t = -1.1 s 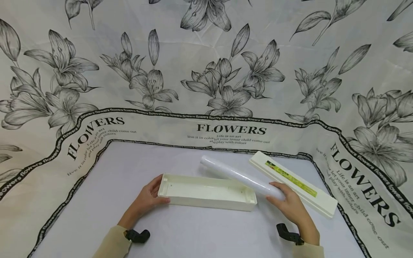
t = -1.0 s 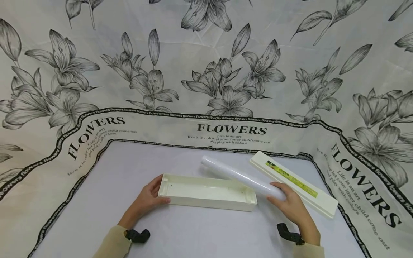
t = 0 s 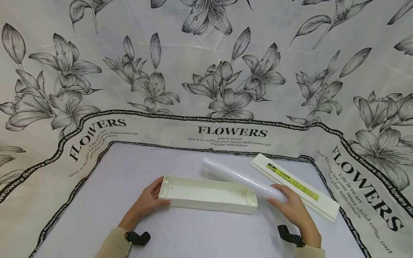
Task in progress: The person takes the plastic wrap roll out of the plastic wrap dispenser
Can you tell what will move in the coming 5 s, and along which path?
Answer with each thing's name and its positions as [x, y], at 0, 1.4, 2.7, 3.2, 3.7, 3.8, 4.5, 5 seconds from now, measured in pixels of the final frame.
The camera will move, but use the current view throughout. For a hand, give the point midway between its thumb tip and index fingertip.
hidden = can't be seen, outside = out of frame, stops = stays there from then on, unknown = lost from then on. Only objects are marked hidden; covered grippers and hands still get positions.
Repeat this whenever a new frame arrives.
plastic wrap roll: [243, 179] [245, 179] [249, 178] [255, 178] [258, 180] [258, 180] [260, 183] [262, 183]
right hand: [275, 191] [277, 191] [281, 191] [285, 192] [286, 194] [286, 194] [288, 197] [290, 197]

